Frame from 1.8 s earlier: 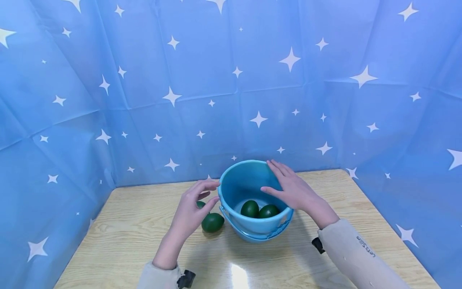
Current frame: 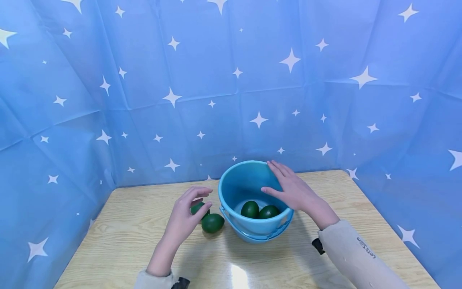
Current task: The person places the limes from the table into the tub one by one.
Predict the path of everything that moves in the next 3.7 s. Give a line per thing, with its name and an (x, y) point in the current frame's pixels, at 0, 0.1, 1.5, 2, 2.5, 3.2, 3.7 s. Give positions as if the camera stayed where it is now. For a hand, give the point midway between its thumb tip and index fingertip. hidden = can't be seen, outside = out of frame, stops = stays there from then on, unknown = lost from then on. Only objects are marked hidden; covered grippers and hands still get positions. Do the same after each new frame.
left hand: (217, 197) (217, 198) (216, 204) (217, 205) (217, 208) (218, 211) (220, 214)

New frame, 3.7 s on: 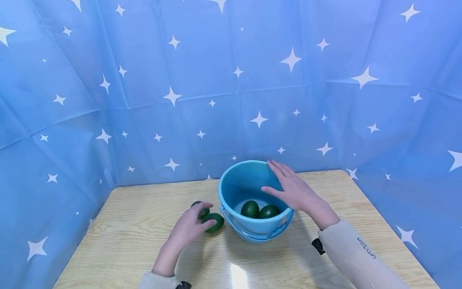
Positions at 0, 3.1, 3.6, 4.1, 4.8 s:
left hand: (220, 214) (220, 221) (221, 222) (222, 224) (223, 226)

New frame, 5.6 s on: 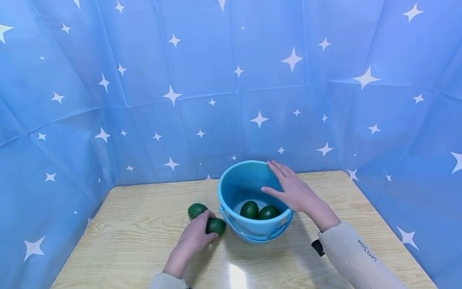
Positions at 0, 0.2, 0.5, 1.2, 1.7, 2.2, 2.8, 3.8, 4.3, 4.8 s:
green lime: (215, 226) (214, 226) (213, 226) (212, 226) (212, 224) (211, 222) (210, 221) stops
left hand: (222, 227) (222, 227) (221, 227) (220, 226) (219, 224) (218, 223) (217, 221) stops

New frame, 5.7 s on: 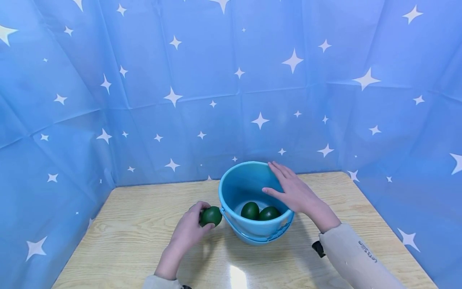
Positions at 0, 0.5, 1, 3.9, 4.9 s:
green lime: (211, 217) (210, 215) (210, 214) (206, 196) (209, 193)
left hand: (218, 217) (217, 216) (217, 214) (211, 198) (214, 195)

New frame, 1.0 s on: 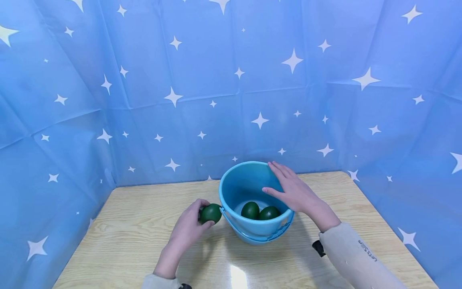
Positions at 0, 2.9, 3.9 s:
green lime: (210, 214) (206, 196) (209, 192)
left hand: (217, 214) (212, 198) (215, 194)

